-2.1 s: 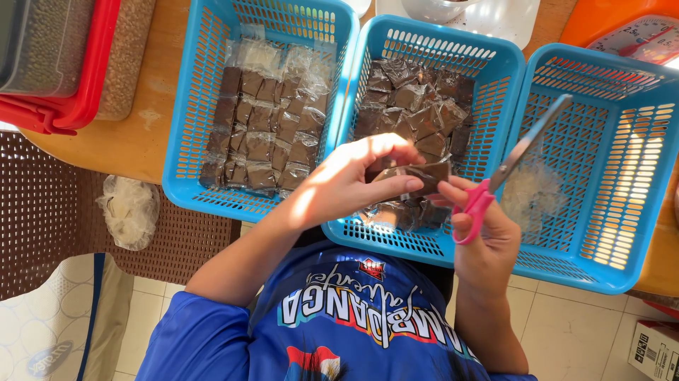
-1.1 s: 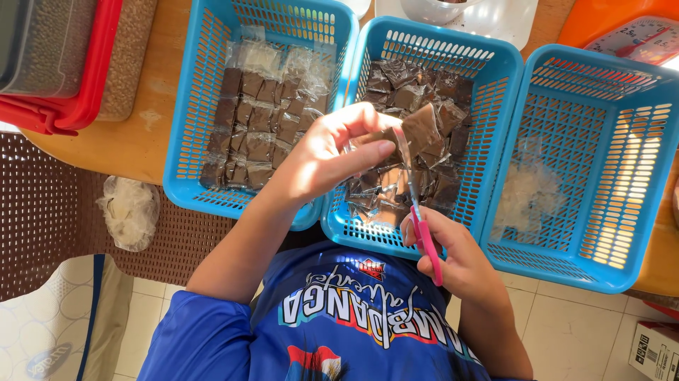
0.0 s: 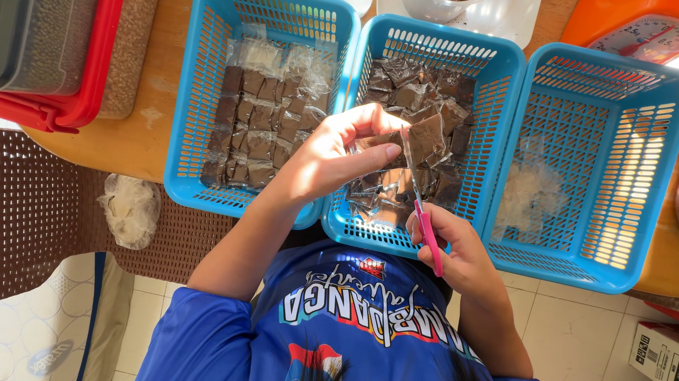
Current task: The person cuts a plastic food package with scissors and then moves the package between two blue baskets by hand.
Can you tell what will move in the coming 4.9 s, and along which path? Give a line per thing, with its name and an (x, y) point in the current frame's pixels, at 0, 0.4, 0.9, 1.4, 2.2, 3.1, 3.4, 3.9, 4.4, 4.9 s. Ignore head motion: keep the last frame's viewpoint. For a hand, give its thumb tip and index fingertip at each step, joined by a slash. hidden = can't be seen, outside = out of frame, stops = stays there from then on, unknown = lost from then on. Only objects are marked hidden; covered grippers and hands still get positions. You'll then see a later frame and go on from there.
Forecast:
pink-handled scissors: (417, 197) (416, 197) (415, 198) (462, 180) (493, 174) (415, 195) stops
strip of brown food sachets: (405, 144) (406, 142) (406, 148) (395, 166) (388, 137) (404, 141) (404, 140) (401, 138) (385, 146) (384, 147)
left hand: (402, 147)/(393, 148) (400, 150)/(390, 149) (397, 152)/(389, 152) (416, 168)/(411, 166) (396, 155)/(395, 145) (405, 151)/(392, 151) (403, 148)/(392, 149) (401, 145)/(392, 147) (405, 155)/(392, 153) (400, 152)/(402, 144)
right hand: (413, 253)/(411, 244) (411, 244)/(417, 252) (407, 244)/(418, 255) (429, 231)/(421, 226) (455, 224)/(441, 207) (412, 250)/(406, 240) (412, 245)/(408, 242) (409, 234)/(412, 246) (409, 240)/(416, 250) (408, 240)/(413, 250)

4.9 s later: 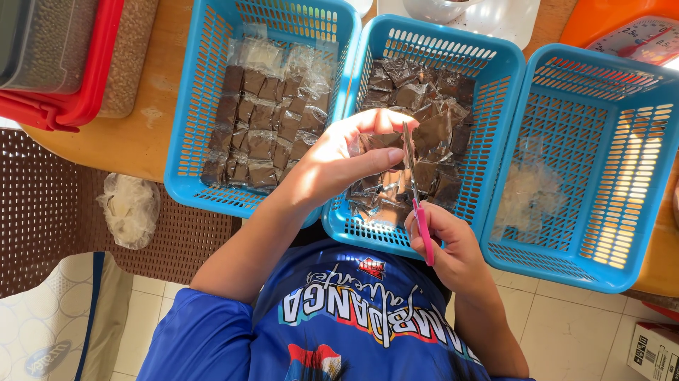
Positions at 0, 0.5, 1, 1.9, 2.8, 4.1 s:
pink-handled scissors: (415, 195) (472, 184) (507, 178) (417, 195) (417, 193) (554, 176)
strip of brown food sachets: (386, 146) (403, 171) (427, 166) (423, 138) (426, 138) hidden
left hand: (402, 150)/(404, 142) (418, 178)/(416, 166) (409, 171)/(408, 164) (405, 144)/(399, 143) (407, 145)/(403, 144) (381, 166)/(387, 132)
right hand: (409, 239)/(414, 249) (431, 228)/(420, 197) (460, 217)/(453, 185) (409, 254)/(406, 231) (411, 235)/(414, 243) (511, 207)/(501, 182)

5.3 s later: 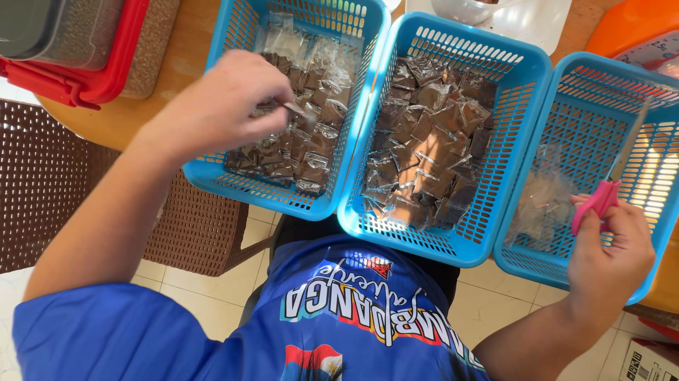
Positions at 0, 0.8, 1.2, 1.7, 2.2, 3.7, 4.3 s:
pink-handled scissors: (613, 175) (500, 161) (491, 166) (511, 177) (447, 199) (447, 194) (445, 194)
strip of brown food sachets: (278, 110) (428, 182) (441, 184) (438, 140) (448, 116) (452, 140) (458, 134)
left hand: (287, 115)/(284, 109) (411, 181)/(393, 190) (429, 191)/(420, 181) (426, 146)/(431, 143) (431, 122)/(426, 125) (438, 142)/(431, 138) (442, 136)/(433, 137)
right hand: (590, 206)/(576, 206) (473, 204)/(448, 180) (468, 210)/(446, 199) (469, 238)/(465, 223) (445, 268)/(431, 242) (441, 249)/(434, 245) (441, 240)/(443, 250)

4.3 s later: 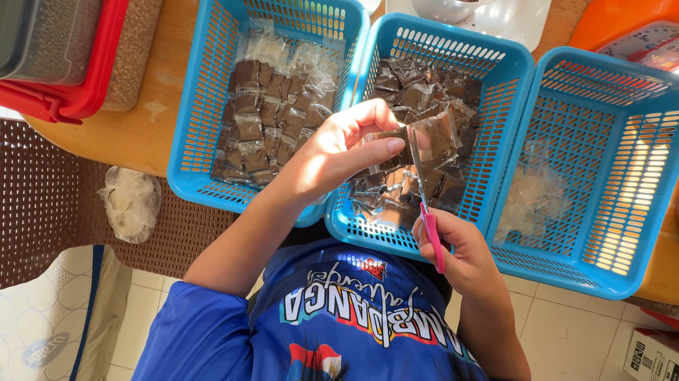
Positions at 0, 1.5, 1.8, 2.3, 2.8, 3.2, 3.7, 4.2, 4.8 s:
pink-handled scissors: (422, 197) (496, 178) (500, 175) (423, 199) (425, 195) (424, 196) (422, 196) (423, 195) (475, 187)
strip of brown food sachets: (412, 143) (423, 171) (411, 151) (399, 116) (411, 141) (412, 141) (394, 147) (393, 151) (412, 174)
left hand: (406, 143)/(401, 142) (422, 179)/(425, 160) (404, 159)/(406, 151) (390, 131)/(386, 131) (410, 147)/(404, 146) (408, 146)/(403, 144) (408, 147)/(407, 146) (412, 150)/(406, 149) (430, 172)/(432, 164)
right hand: (418, 245)/(424, 253) (457, 217)/(443, 185) (458, 217)/(442, 189) (424, 279)/(414, 242) (419, 260)/(413, 240) (418, 252)/(417, 241) (418, 242)/(424, 249) (416, 241)/(425, 252) (439, 228)/(426, 199)

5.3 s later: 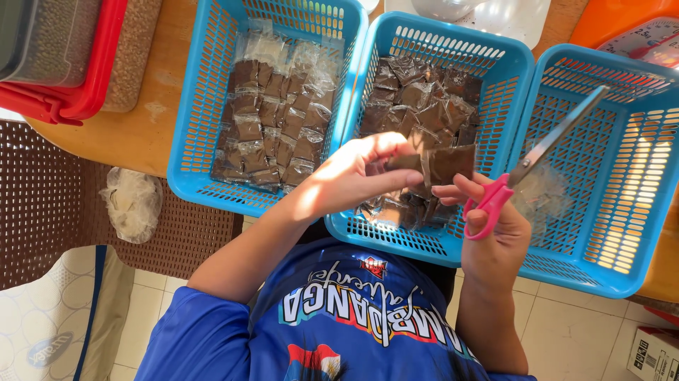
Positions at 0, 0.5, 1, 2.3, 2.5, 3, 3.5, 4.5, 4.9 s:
pink-handled scissors: (517, 175) (426, 203) (424, 196) (422, 195) (425, 193) (420, 194) (421, 193) (517, 170) (420, 207)
strip of brown food sachets: (430, 166) (398, 109) (411, 140) (404, 136) (405, 137) (392, 146) (390, 148) (432, 160) (414, 108)
left hand: (430, 179)/(426, 172) (397, 132)/(397, 125) (415, 152)/(406, 151) (407, 154)/(406, 149) (410, 153)/(408, 143) (406, 137)/(403, 140) (408, 139)/(413, 141) (417, 158)/(416, 159) (389, 116)/(388, 118)
right hand: (474, 215)/(458, 182) (430, 290)/(409, 243) (421, 262)/(415, 241) (416, 242)/(425, 252) (419, 240)/(427, 250) (415, 239)/(420, 247) (416, 235)/(421, 246) (472, 207)/(455, 178) (419, 290)/(402, 237)

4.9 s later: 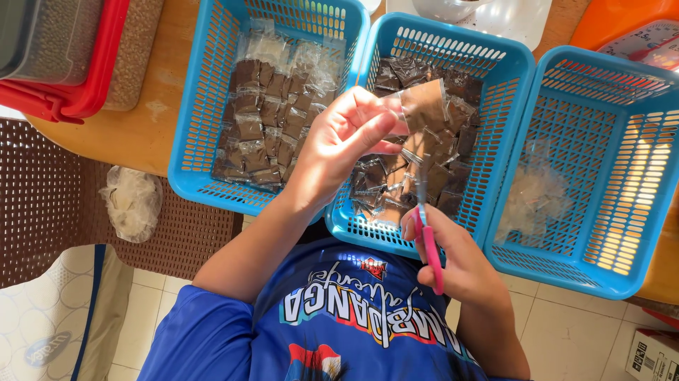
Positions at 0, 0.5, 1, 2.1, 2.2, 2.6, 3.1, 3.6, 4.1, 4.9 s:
pink-handled scissors: (421, 206) (424, 191) (426, 188) (431, 186) (460, 179) (504, 182) (594, 169) (580, 171) (613, 173) (510, 157)
strip of brown food sachets: (416, 108) (433, 135) (436, 132) (424, 137) hidden hidden hidden hidden hidden hidden
strip of brown food sachets: (248, 114) (248, 114) (248, 114) (248, 114) (248, 114) (248, 114) (248, 114) (239, 100) (246, 111) (425, 184)
left hand: (390, 116)/(390, 118) (413, 137)/(410, 136) (419, 138)/(416, 137) (410, 136)/(411, 141) (414, 142)/(414, 140) (437, 180)/(433, 166) (236, 143)/(263, 117) (234, 128)/(256, 114) (253, 116)/(239, 106) (416, 189)/(412, 174)
right hand: (420, 289)/(402, 237) (418, 251)/(409, 228) (420, 241)/(413, 232) (421, 225)/(422, 237) (435, 224)/(425, 227) (454, 220)/(441, 187) (566, 196)/(557, 187) (566, 203)/(564, 213) (580, 192)/(566, 191) (464, 204)/(447, 182)

